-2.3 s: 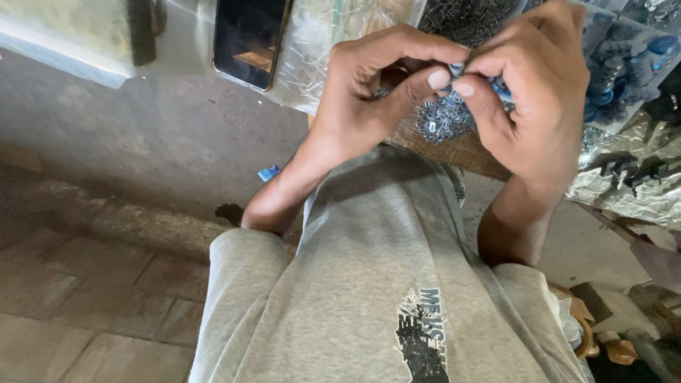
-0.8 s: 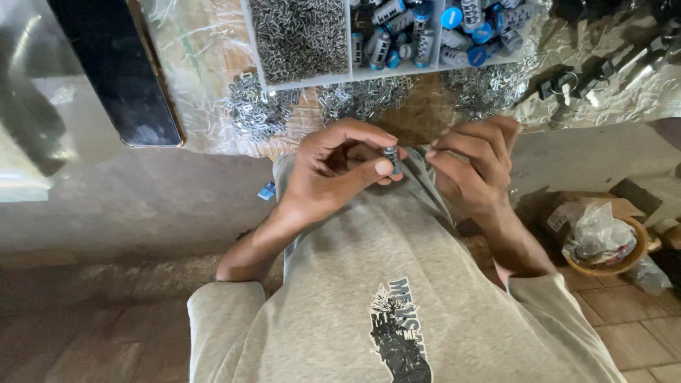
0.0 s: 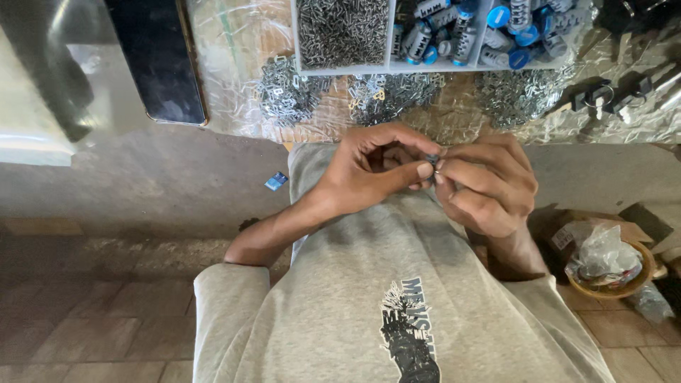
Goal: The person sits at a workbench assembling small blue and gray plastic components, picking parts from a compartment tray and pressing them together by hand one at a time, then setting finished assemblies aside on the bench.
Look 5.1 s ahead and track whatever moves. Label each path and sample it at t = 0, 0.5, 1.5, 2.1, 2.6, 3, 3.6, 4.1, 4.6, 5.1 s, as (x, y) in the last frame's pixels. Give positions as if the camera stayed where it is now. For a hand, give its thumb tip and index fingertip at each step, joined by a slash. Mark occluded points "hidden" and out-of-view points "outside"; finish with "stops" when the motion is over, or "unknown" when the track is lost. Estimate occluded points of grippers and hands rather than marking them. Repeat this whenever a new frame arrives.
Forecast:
gray lock cylinder with blue cap: (433, 164) (424, 162) (395, 186) (382, 158) (380, 163) (368, 149) (379, 162) (365, 157) (271, 146) (275, 153)
left hand: (427, 171)/(438, 151) (419, 174)/(429, 152) (397, 191)/(402, 176) (372, 166)/(377, 145) (372, 169)/(375, 154) (366, 159)/(367, 138) (372, 168)/(379, 144) (364, 171)/(367, 150) (270, 154)/(263, 132) (270, 155)/(268, 135)
right hand: (433, 168)/(457, 187) (437, 147)/(471, 112) (405, 187)/(424, 155) (394, 156)/(405, 162) (401, 152)/(402, 147) (387, 153)/(405, 129) (387, 167)/(394, 171) (367, 175)/(387, 177) (318, 157)/(319, 114) (312, 152)/(309, 130)

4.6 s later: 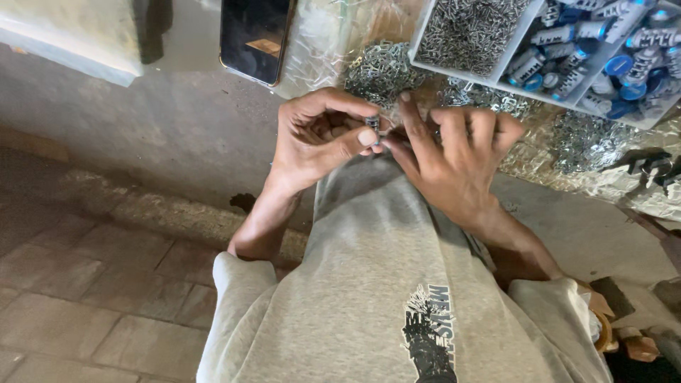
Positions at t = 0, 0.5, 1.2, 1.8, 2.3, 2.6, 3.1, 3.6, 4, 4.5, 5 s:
gray lock cylinder with blue cap: (372, 128) (373, 136) (391, 146) (390, 153) (367, 138) (389, 148) (425, 208) (421, 156) (436, 163) (433, 165) (442, 165)
key with black plastic head: (635, 164) (635, 164) (635, 164) (635, 164) (635, 164) (635, 164) (635, 164) (635, 179) hidden hidden hidden
left hand: (369, 135)/(370, 112) (368, 136)/(371, 116) (382, 151)/(391, 130) (388, 170)/(392, 142) (363, 144)/(366, 120) (381, 154)/(388, 130) (413, 210)/(427, 195) (414, 168)/(412, 144) (435, 180)/(444, 151) (436, 183)/(438, 150) (444, 181)/(449, 154)
right hand: (394, 152)/(413, 110) (392, 144)/(401, 123) (400, 144)/(407, 146) (394, 160)/(405, 156) (398, 145)/(401, 133) (404, 151)/(413, 148) (438, 213)/(468, 196) (632, 180)/(662, 174) (452, 349)/(431, 338) outside/(453, 367) outside/(453, 374)

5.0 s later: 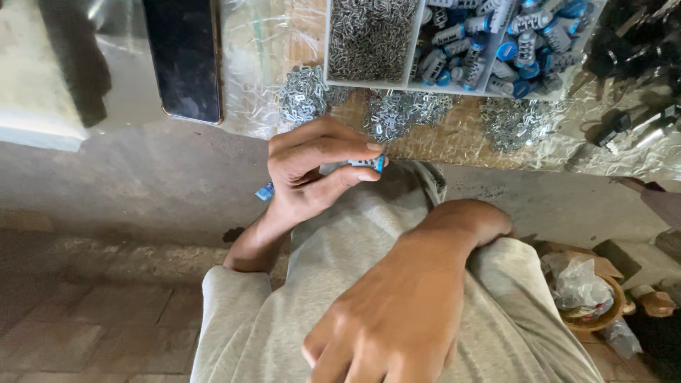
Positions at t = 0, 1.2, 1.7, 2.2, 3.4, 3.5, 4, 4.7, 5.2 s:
gray lock cylinder with blue cap: (368, 163) (367, 162) (390, 164) hidden hidden hidden hidden hidden hidden
left hand: (374, 178)/(371, 152) (376, 179)/(369, 148) (394, 181)/(390, 154) (383, 192)/(373, 152) (444, 16)/outside (432, 21)/outside (431, 20)/outside (444, 36)/outside (312, 54)/(295, 30)
right hand: outside/(408, 358) (426, 152)/(438, 143) (407, 159)/(417, 148) (542, 169)/(542, 141) (583, 52)/(604, 33) (523, 41)/(541, 23) (524, 20)/(519, 6) (499, 17)/(493, 1) (398, 50)/(408, 40)

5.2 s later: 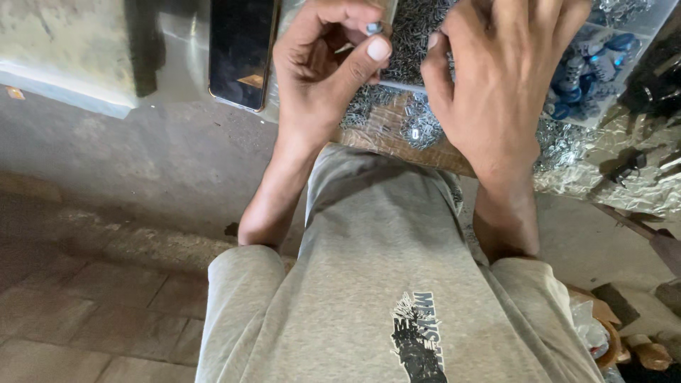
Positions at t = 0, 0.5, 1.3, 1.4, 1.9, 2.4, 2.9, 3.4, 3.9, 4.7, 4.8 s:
gray lock cylinder with blue cap: (375, 30) (411, 52) (428, 55) (428, 56) (425, 66) (426, 71) (429, 78) stops
left hand: (383, 46)/(372, 21) (402, 57)/(402, 31) (421, 62)/(427, 35) (420, 64)/(427, 37) (413, 70)/(418, 42) (413, 76)/(420, 47) (422, 83)/(427, 59) (419, 87)/(425, 65) (424, 89)/(429, 68) (421, 86)/(427, 66) (418, 83)/(426, 64)
right hand: (457, 55)/(469, 47) (448, 44)/(462, 49) (439, 47)/(450, 48) (434, 50)/(451, 53) (439, 62)/(445, 66) (446, 66)/(452, 66) (428, 86)/(446, 79) (426, 83)/(450, 82) (429, 80)/(446, 82) (434, 89)/(448, 80) (433, 87)/(447, 80)

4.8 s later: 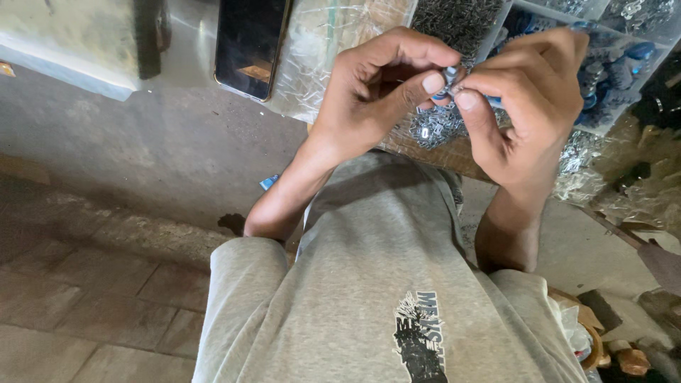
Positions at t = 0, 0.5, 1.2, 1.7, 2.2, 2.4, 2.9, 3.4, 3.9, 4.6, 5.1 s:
gray lock cylinder with blue cap: (447, 83) (450, 86) (439, 74) (439, 143) (452, 175) (452, 176) (448, 168) (452, 174) (468, 196) (472, 204) (463, 194)
left hand: (437, 84)/(446, 65) (439, 91)/(446, 71) (417, 69)/(425, 48) (432, 146)/(433, 121) (445, 179)/(453, 158) (445, 178)/(452, 160) (441, 170)/(448, 151) (446, 178)/(453, 158) (459, 198)/(472, 181) (466, 214)/(477, 197) (459, 205)/(470, 189)
right hand: (451, 89)/(465, 83) (449, 88)/(463, 85) (660, 145)/(654, 132) (491, 187)/(520, 169) (489, 185)/(492, 187) (543, 185)/(550, 180) (611, 191)/(623, 180) (490, 191)/(509, 180) (508, 203)/(518, 204) (468, 215)/(480, 215) (485, 188)/(494, 186)

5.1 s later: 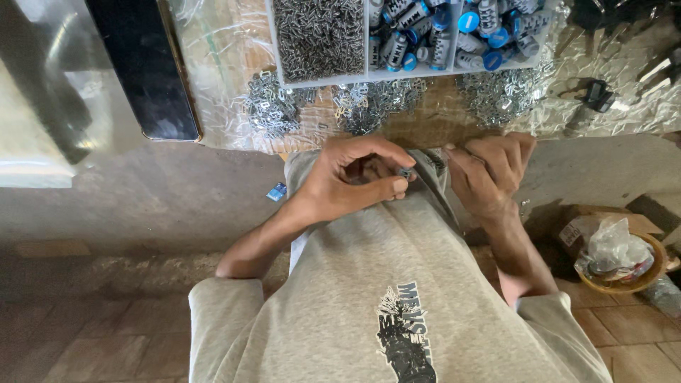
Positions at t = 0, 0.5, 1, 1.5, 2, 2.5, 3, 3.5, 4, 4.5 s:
gray lock cylinder with blue cap: (405, 173) (401, 167) (370, 152) (386, 163) (393, 166) (386, 174) (368, 152) (371, 153) (277, 153) (289, 162)
left hand: (404, 186)/(411, 166) (395, 173)/(402, 154) (370, 162)/(373, 143) (380, 169)/(384, 150) (383, 170)/(389, 149) (384, 180)/(388, 166) (366, 157)/(370, 137) (367, 159)/(370, 140) (277, 158)/(272, 140) (286, 165)/(285, 145)
right hand: (445, 151)/(452, 147) (402, 171)/(423, 176) (401, 146)/(420, 118) (399, 165)/(412, 163) (396, 158)/(414, 165) (405, 165)/(421, 132) (405, 151)/(405, 150) (375, 156)/(385, 154) (321, 161)/(327, 119) (327, 153)/(326, 156)

